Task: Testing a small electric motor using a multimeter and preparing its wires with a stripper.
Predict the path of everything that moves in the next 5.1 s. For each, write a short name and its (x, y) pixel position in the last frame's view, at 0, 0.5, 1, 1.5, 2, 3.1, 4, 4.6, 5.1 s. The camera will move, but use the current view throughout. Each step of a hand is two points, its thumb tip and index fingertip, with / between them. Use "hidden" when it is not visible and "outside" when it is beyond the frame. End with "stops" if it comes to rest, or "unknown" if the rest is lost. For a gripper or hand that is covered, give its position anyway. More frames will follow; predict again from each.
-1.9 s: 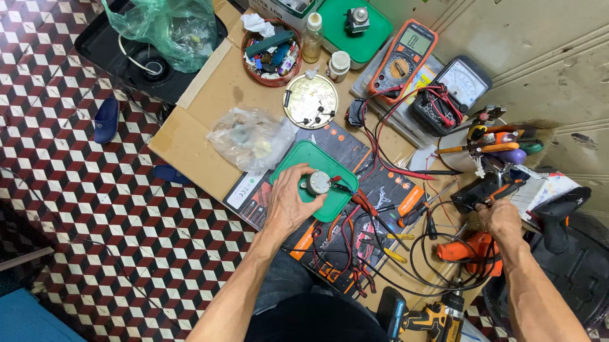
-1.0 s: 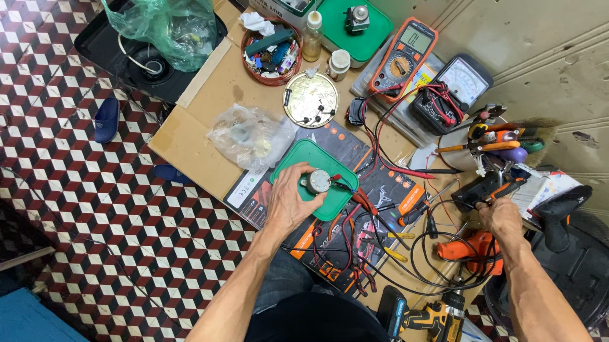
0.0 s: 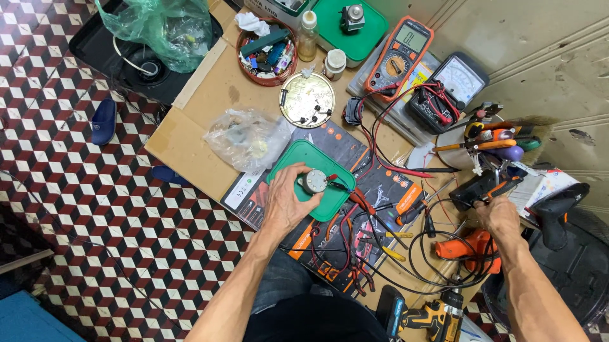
right hand: (475, 202)/(490, 211) (473, 205)/(483, 205) (473, 203)/(481, 199) (477, 203)/(486, 197) (471, 199)/(483, 198) (471, 200)/(481, 195) (474, 198)/(481, 191) (471, 200)/(479, 199) (471, 197)/(476, 185)

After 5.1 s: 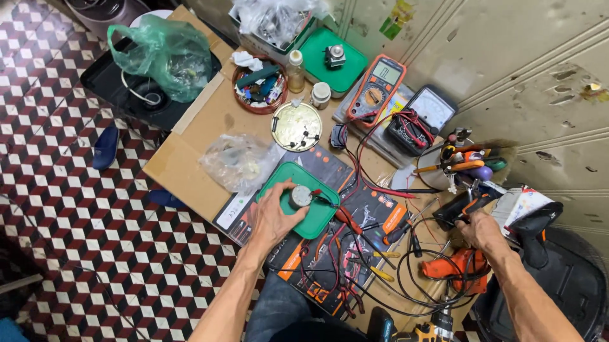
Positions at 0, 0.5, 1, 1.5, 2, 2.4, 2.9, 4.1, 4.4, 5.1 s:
left hand: (307, 209)/(293, 186) (307, 211)/(292, 187) (309, 214)/(296, 194) (309, 208)/(301, 196) stops
right hand: (457, 222)/(462, 210) (456, 223)/(465, 220) stops

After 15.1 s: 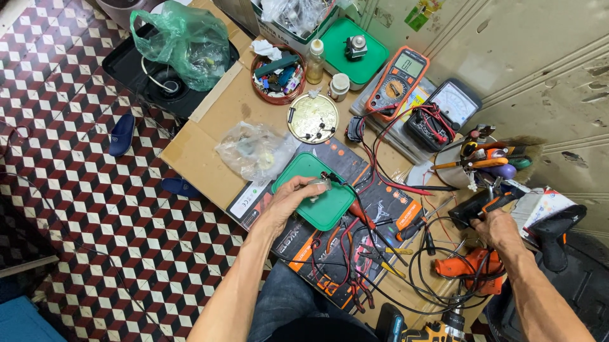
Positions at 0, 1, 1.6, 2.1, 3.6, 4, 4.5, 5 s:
black power plug: (479, 219) (479, 218) (505, 231) stops
right hand: (472, 222)/(487, 225) (473, 220)/(485, 222) (317, 229)/(324, 221) (330, 193)/(318, 194) (316, 197)/(308, 196) (312, 198)/(308, 197) (312, 197)/(304, 201) (314, 197)/(303, 201)

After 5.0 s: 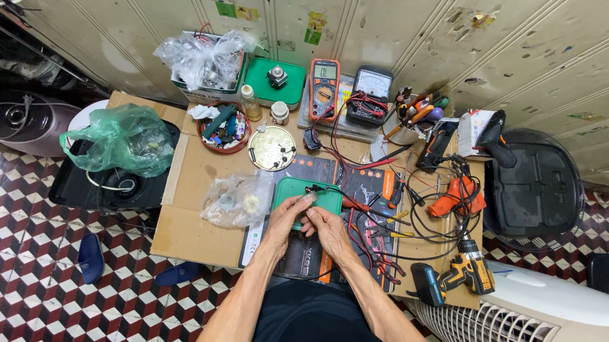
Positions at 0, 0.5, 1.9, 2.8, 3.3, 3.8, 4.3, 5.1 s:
small round silver motor: (309, 198) (312, 196) (317, 193) (323, 196) (321, 192) (317, 193) (306, 189) (309, 197)
red and black alligator clip leads: (316, 188) (316, 188) (316, 188) (316, 188) (337, 196) (336, 203) (349, 205) (356, 200)
black power plug: (457, 160) (457, 160) (439, 151) (460, 159) stops
left hand: (308, 200)/(307, 199) (308, 199)/(310, 195) (326, 200)/(307, 191) (329, 210)/(316, 187) (319, 208)/(319, 180) (314, 209)/(317, 180) (309, 202)/(302, 180) (307, 211)/(306, 183)
right hand: (310, 211)/(302, 220) (313, 210)/(315, 212) (437, 158)/(435, 144) (396, 197)/(389, 189) (342, 201)/(332, 186) (336, 203)/(333, 198) (347, 192)/(348, 198) (363, 187)/(363, 188)

